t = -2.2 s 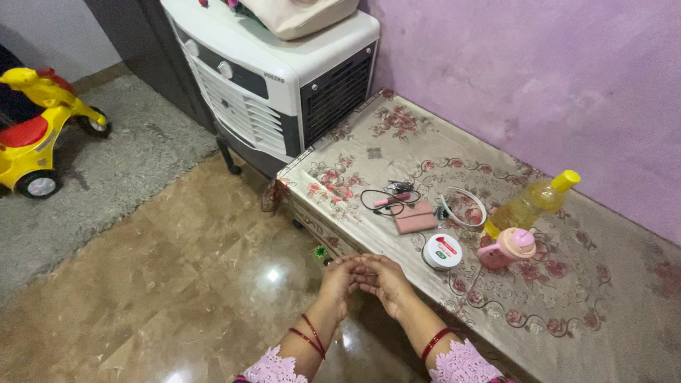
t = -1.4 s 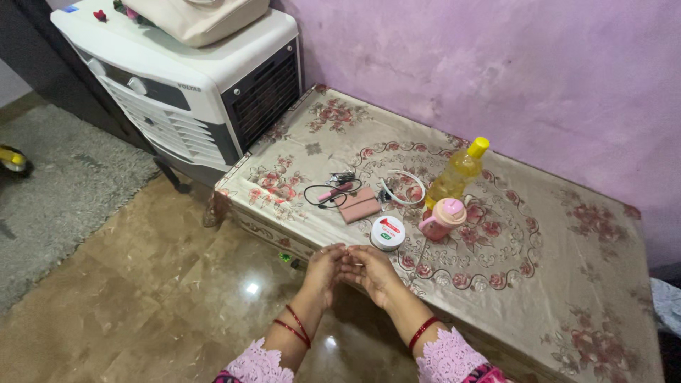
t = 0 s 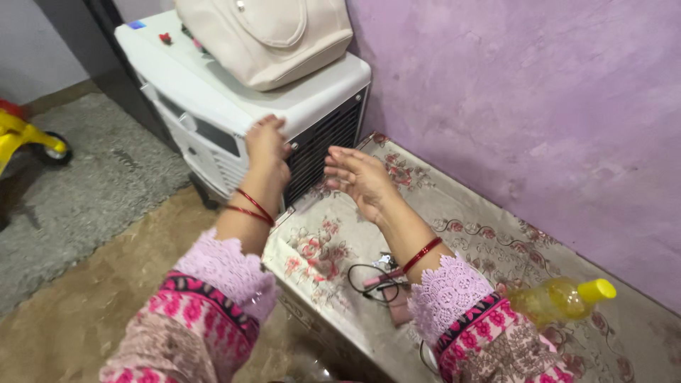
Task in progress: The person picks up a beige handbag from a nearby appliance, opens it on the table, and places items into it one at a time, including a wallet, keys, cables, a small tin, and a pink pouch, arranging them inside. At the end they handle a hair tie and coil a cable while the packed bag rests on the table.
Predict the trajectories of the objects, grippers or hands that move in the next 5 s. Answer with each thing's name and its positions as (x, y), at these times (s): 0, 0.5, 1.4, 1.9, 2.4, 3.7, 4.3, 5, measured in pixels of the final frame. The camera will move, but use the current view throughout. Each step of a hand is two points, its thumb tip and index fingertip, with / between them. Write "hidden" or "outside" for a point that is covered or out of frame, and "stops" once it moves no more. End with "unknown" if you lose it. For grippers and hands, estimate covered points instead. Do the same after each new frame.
beige handbag: (266, 37) (259, 17) outside (397, 165) (406, 266) (389, 262) (423, 250) (432, 248)
left hand: (281, 123)/(275, 117) (219, 35)/(213, 43) outside (365, 172)/(373, 165) (320, 239)/(345, 186) (382, 266)/(374, 263) (425, 243)/(415, 245) (431, 235)/(423, 238)
right hand: (337, 154)/(330, 151) (325, 70)/(322, 67) (390, 63)/(430, 39) (467, 220)/(532, 173) (440, 276)/(442, 257) (406, 289)/(430, 265) (439, 260)/(449, 255) (496, 251)/(506, 241)

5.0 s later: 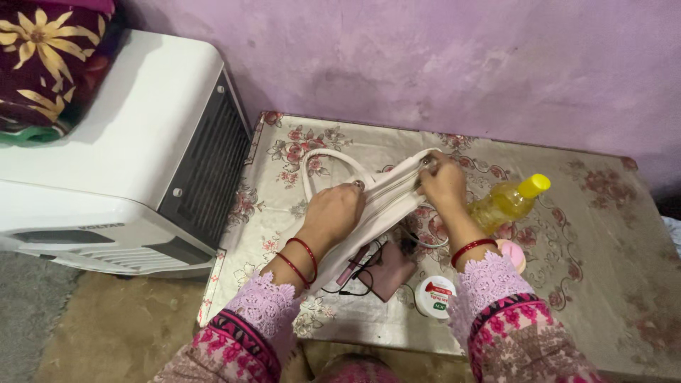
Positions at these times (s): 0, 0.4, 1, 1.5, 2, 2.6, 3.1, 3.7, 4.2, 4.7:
beige handbag: (367, 213) (371, 217) (376, 228) (381, 228) (404, 209) (395, 215) (387, 202) (373, 211) (373, 215) (380, 228)
left hand: (360, 197)/(354, 202) (370, 201)/(363, 204) (380, 216)/(370, 215) (397, 193)/(381, 197) (413, 173)/(395, 176) (410, 178)/(392, 177) (349, 178)/(365, 181) (333, 141)/(360, 136) (360, 194)/(364, 185) (372, 234)/(371, 219)
right hand: (424, 172)/(428, 157) (427, 170)/(424, 167) (440, 183)/(439, 179) (425, 194)/(428, 194) (389, 198)/(395, 197) (388, 239)/(387, 210) (393, 226)/(386, 218) (366, 285)/(359, 278) (379, 247)/(373, 233) (395, 238)/(428, 234)

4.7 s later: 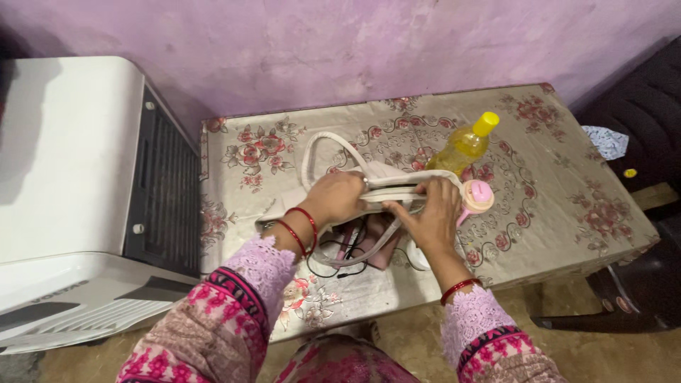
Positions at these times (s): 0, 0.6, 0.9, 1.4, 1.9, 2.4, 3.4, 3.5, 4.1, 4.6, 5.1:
beige handbag: (372, 199) (385, 185) (375, 195) (363, 200) (383, 184) (366, 189) (347, 196) (346, 199) (350, 196) (288, 162) (267, 174)
left hand: (367, 207)/(361, 194) (368, 199)/(362, 188) (396, 198)/(373, 196) (410, 181)/(400, 185) (396, 144)/(389, 150) (355, 195)/(341, 195) (328, 156)/(323, 156) (320, 160)/(324, 155) (308, 188)/(329, 152) (215, 122)/(240, 104) (196, 155)/(203, 122)
right hand: (390, 204)/(419, 191) (444, 184)/(447, 180) (437, 181)/(437, 182) (428, 192)/(428, 186) (347, 257)/(346, 250) (367, 216)/(358, 213) (345, 193)/(332, 165) (333, 198)/(319, 181) (347, 222)/(327, 177) (365, 207)/(353, 195) (334, 300)/(320, 262)

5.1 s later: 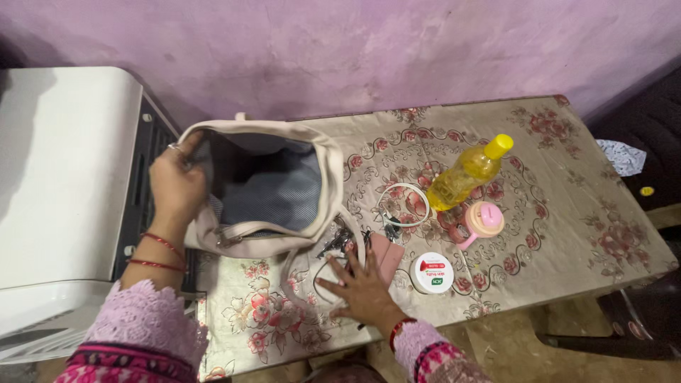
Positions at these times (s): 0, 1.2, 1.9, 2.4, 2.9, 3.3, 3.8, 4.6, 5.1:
beige handbag: (264, 189) (283, 196) (296, 204) (255, 207) (268, 205) (271, 204) (262, 205) (240, 195) (247, 196)
black cable: (332, 285) (407, 204) (396, 218) (396, 218) (396, 218) (385, 235) (398, 215) (434, 177) (399, 213)
pink wallet: (384, 255) (428, 216) (412, 222) stops
left hand: (190, 169)/(199, 136) (224, 190)/(214, 156) (225, 202)/(246, 177) (193, 167)/(207, 156) (237, 206)/(219, 155) (246, 203)/(222, 158) (314, 228)/(311, 216) (283, 195)/(275, 177) (299, 234)/(295, 208)
right hand: (329, 319)/(316, 279) (374, 260)/(364, 222) (327, 279)/(327, 270) (286, 246)/(285, 243) (354, 233)/(370, 206) (362, 262)/(375, 248) (390, 216)/(378, 219) (463, 141)/(459, 144) (410, 203)/(415, 204)

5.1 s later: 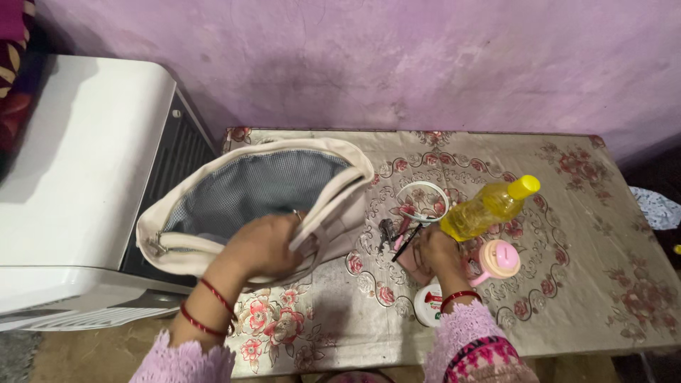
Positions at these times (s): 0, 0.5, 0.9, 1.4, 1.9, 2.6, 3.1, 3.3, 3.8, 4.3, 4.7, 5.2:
beige handbag: (259, 210) (278, 268) (289, 275) (281, 260) (270, 247) (267, 259) (279, 257) (280, 259) (281, 257) (281, 263) (279, 254) (282, 229)
black cable: (410, 239) (435, 235) (432, 230) (428, 221) (397, 228) (397, 228) (391, 235) (401, 227) (411, 238) (408, 214) stops
bunch of keys: (386, 232) (403, 218) (419, 204) (446, 181) (417, 173) (313, 204) (316, 203) (322, 209) (306, 198) (314, 180) (320, 165) (276, 236)
left hand: (305, 254)/(305, 227) (330, 286)/(332, 260) (335, 280)/(324, 237) (246, 237)/(269, 224) (230, 217)/(242, 201) (311, 223)/(302, 178) (299, 210)/(304, 194) (305, 212)/(311, 194) (297, 202)/(299, 190) (300, 201)/(298, 183) (212, 261)/(245, 239) (207, 209)/(233, 181)
right hand: (422, 231)/(427, 232) (386, 232)/(386, 223) (388, 214)/(389, 204) (471, 161)/(450, 166) (444, 142)/(429, 156) (306, 210)/(325, 195) (361, 189)/(376, 206) (388, 181)/(401, 203) (411, 194)/(422, 205) (312, 197)/(308, 184) (318, 168)/(325, 166) (279, 238)/(277, 223)

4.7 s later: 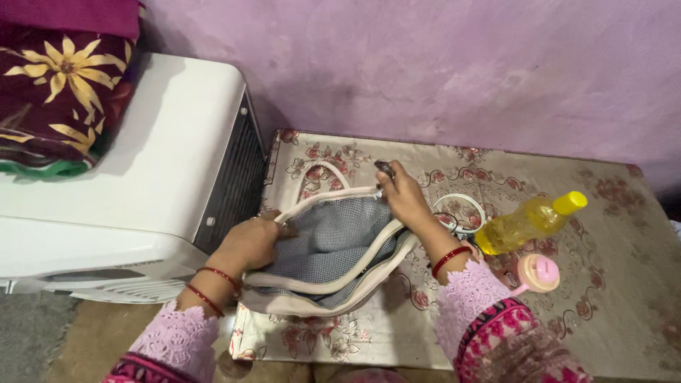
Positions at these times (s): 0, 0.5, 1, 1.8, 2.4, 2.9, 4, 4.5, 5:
beige handbag: (332, 250) (343, 225) (356, 233) (356, 250) (359, 250) (353, 241) (350, 214) stops
black cable: (452, 227) (452, 227) (452, 227) (452, 227) (452, 227) hidden (446, 252) (440, 241) (442, 257)
bunch of keys: (384, 170) (329, 233) hidden hidden hidden (322, 244) hidden hidden hidden
left hand: (271, 248)/(301, 232) (276, 198)/(303, 176) (304, 226)/(330, 181) (278, 231)/(298, 195) (285, 238)/(310, 178) (298, 206)/(314, 165) (411, 236)/(436, 204) (431, 234)/(444, 202) (441, 230)/(457, 219)
right hand: (378, 173)/(383, 173) (329, 236)/(327, 223) (316, 221)/(310, 219) (327, 253)/(325, 248) (314, 267)/(314, 243) (408, 262)/(408, 223) (464, 245)/(459, 238) (433, 263)/(435, 251) (443, 255)/(444, 249)

